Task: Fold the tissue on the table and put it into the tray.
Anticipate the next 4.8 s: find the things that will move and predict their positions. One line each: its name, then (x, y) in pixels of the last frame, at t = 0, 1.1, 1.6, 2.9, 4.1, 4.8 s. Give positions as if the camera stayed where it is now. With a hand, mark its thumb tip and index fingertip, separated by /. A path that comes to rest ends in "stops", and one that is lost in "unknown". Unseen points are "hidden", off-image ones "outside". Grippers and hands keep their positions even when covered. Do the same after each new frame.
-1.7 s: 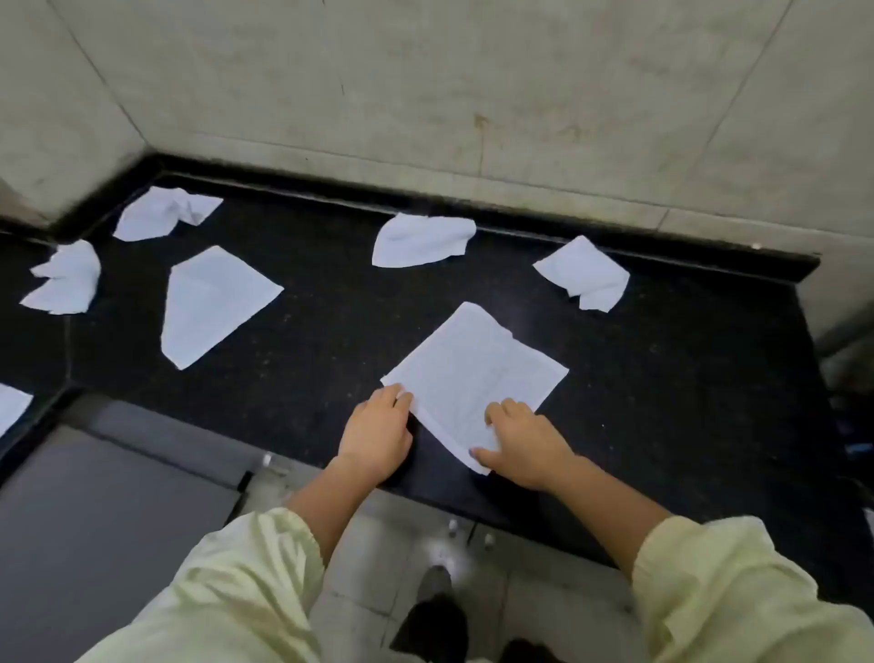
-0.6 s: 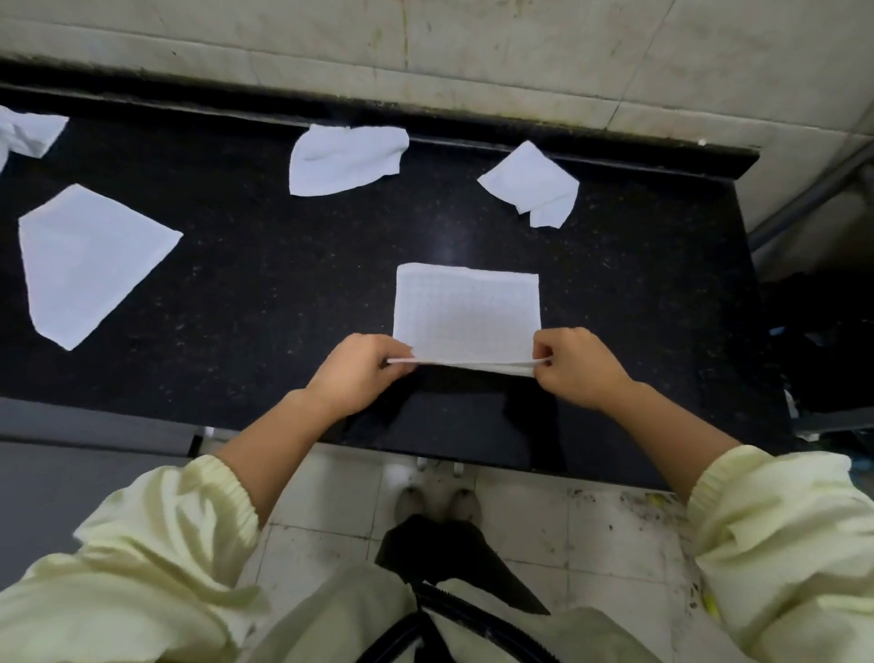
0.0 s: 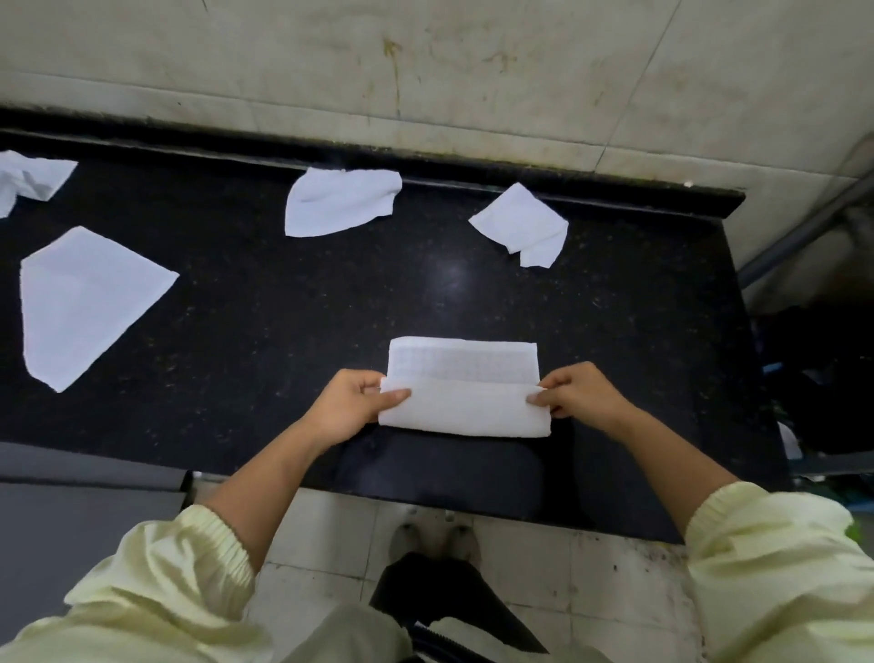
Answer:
white tissue: (464, 388) (465, 368) (464, 374) (429, 368) (424, 372) (487, 320)
left hand: (409, 393)/(401, 410) (454, 371)/(429, 331) (416, 387)/(394, 344) (392, 380)/(395, 356) (387, 384)/(386, 359) (463, 323)/(476, 329)
right hand: (531, 398)/(533, 402) (500, 387)/(503, 380) (530, 371)/(545, 366) (441, 359)/(445, 356) (443, 371)/(451, 372) (504, 305)/(512, 296)

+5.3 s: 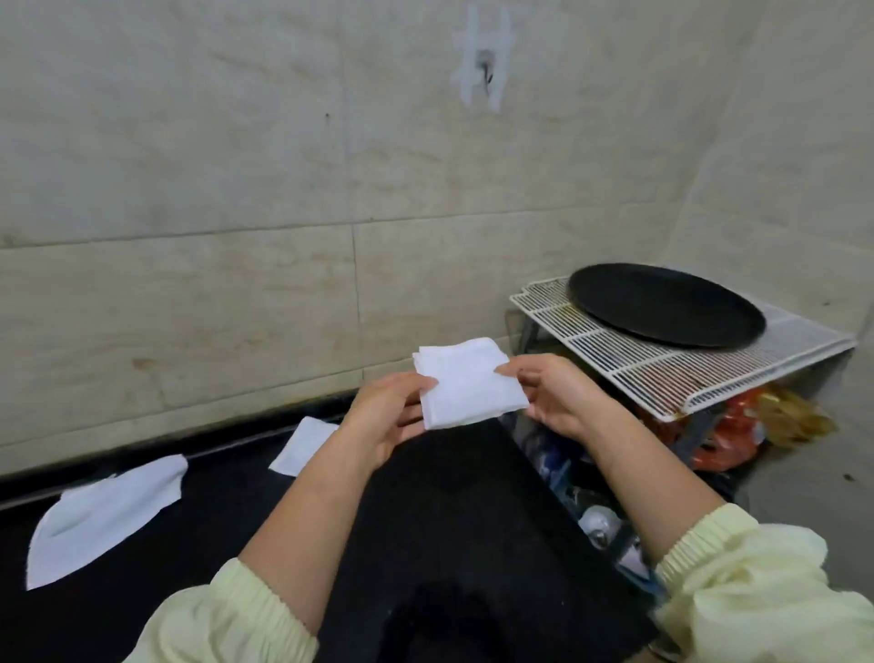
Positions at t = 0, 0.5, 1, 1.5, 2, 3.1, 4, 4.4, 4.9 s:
white tissue: (468, 383) (648, 274) (659, 292) (651, 309) (655, 308) hidden hidden hidden hidden
white tissue: (303, 446) (303, 446) (303, 446) (303, 446) (303, 446) (303, 446) (327, 433) (324, 458) (333, 558)
left hand: (434, 382)/(437, 375) (626, 277)/(621, 272) (644, 294)/(640, 287) (633, 304)/(613, 289) (632, 300)/(618, 291) (296, 484)/(298, 480) (308, 447)/(308, 445) (263, 453)/(271, 463) (244, 573)/(247, 589)
right hand: (498, 373)/(490, 368) (672, 268)/(665, 267) (673, 285)/(667, 284) (665, 303)/(661, 300) (668, 289)/(665, 290) (359, 463)/(361, 467) (354, 440)/(356, 441) (365, 416)/(359, 417) (367, 459)/(365, 462)

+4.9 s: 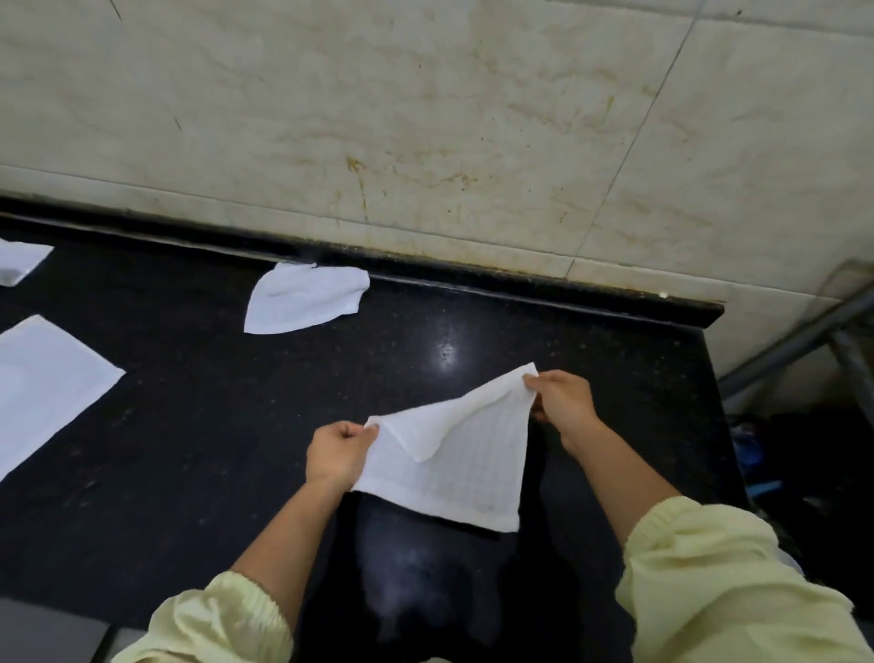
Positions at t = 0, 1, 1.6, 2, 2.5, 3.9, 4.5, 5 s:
white tissue: (453, 454) (455, 471) (449, 464) (449, 466) (439, 435) (438, 429) stops
left hand: (374, 425)/(372, 443) (404, 427)/(400, 438) (402, 503)/(372, 452) (391, 504)/(398, 499) (365, 476)/(384, 461) (368, 408)/(372, 427) (363, 407)/(358, 414) (379, 459)/(357, 447)
right hand: (526, 379)/(523, 382) (517, 476)/(530, 484) (511, 501)/(519, 501) (518, 492)/(517, 470) (522, 434)/(506, 436) (502, 399)/(499, 408) (496, 385)/(506, 401) (500, 435)/(523, 440)

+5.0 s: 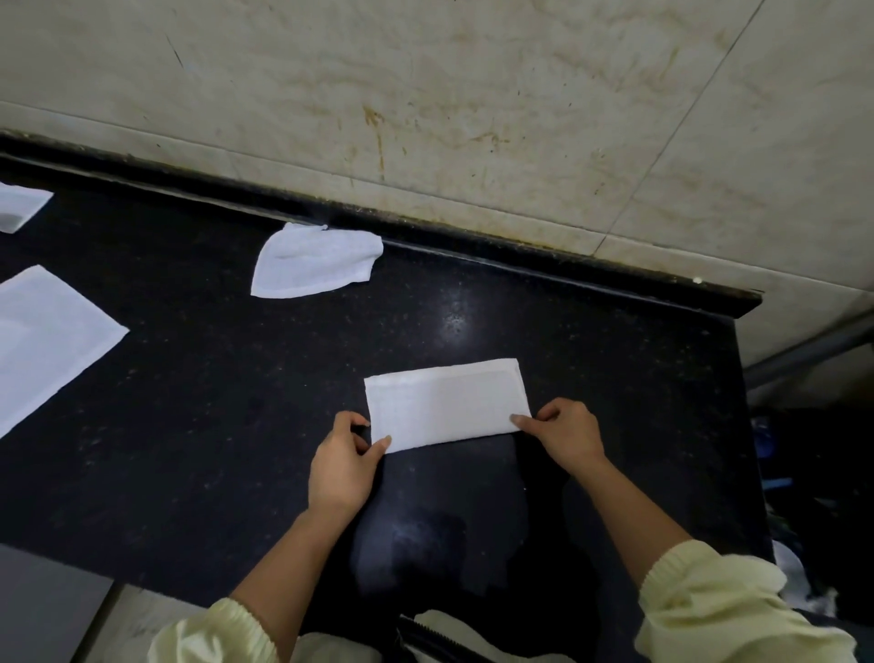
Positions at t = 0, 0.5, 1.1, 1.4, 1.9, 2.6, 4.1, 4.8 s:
white tissue: (447, 405) (447, 406) (421, 407) (399, 399) (397, 402) (404, 412) (560, 393) outside
left hand: (387, 436)/(364, 422) (378, 439)/(366, 418) (370, 438)/(378, 425) (372, 441)/(377, 427) (360, 437)/(372, 426) (376, 438)/(369, 428) (530, 385)/(539, 353) outside
right hand: (513, 418)/(536, 425) (523, 413)/(528, 416) (459, 397)/(463, 397) (397, 418)/(397, 414) (390, 420)/(388, 415) (427, 410)/(436, 406) (602, 402)/(594, 384) outside

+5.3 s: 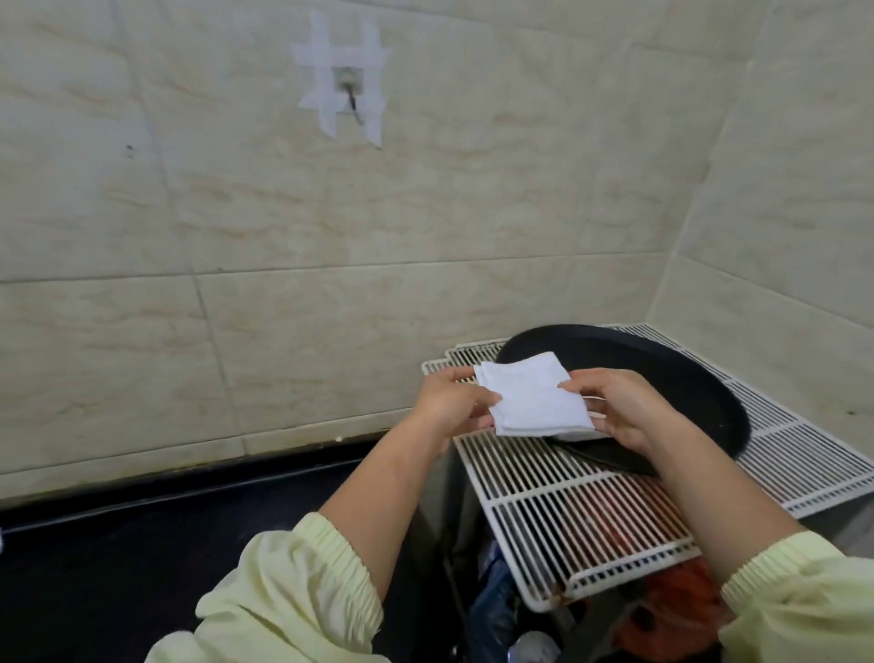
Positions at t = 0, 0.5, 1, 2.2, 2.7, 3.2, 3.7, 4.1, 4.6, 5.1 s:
white tissue: (533, 396) (590, 396) (586, 402) hidden hidden hidden hidden hidden hidden hidden
left hand: (498, 402)/(483, 375) (564, 395)/(547, 370) (542, 398)/(548, 400) outside outside outside outside outside outside outside
right hand: (562, 390)/(558, 381) (613, 389)/(613, 384) (608, 395)/(608, 389) outside outside outside outside outside outside outside

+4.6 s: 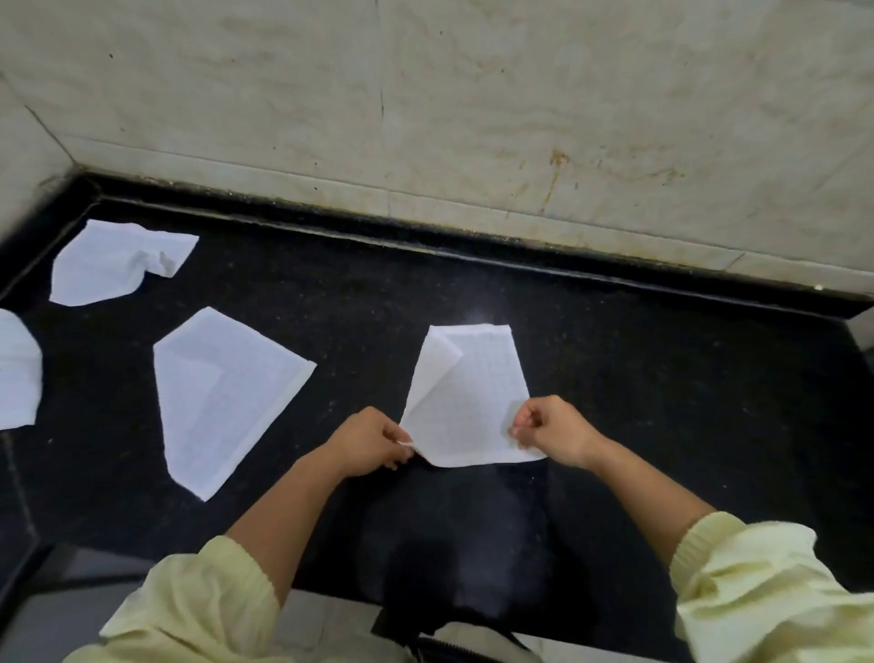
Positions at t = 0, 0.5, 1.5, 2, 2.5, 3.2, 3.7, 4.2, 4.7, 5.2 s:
white tissue: (468, 398) (458, 406) (447, 404) (448, 403) (445, 371) (440, 365) (439, 362) (441, 368) (451, 398) (421, 398)
left hand: (407, 453)/(413, 449) (412, 415)/(413, 396) (384, 384)/(365, 375) (387, 445)/(379, 400) (366, 400)/(387, 384) (378, 333)/(373, 341) (381, 365)/(363, 372) (381, 384)/(375, 397) (387, 413)/(374, 398) (380, 419)/(382, 403)
right hand: (511, 431)/(519, 437) (500, 413)/(498, 412) (506, 385)/(507, 374) (523, 438)/(531, 424) (538, 383)/(515, 377) (500, 342)/(500, 353) (504, 360)/(522, 382) (507, 386)/(517, 385) (513, 403)/(522, 395) (436, 391)/(444, 382)

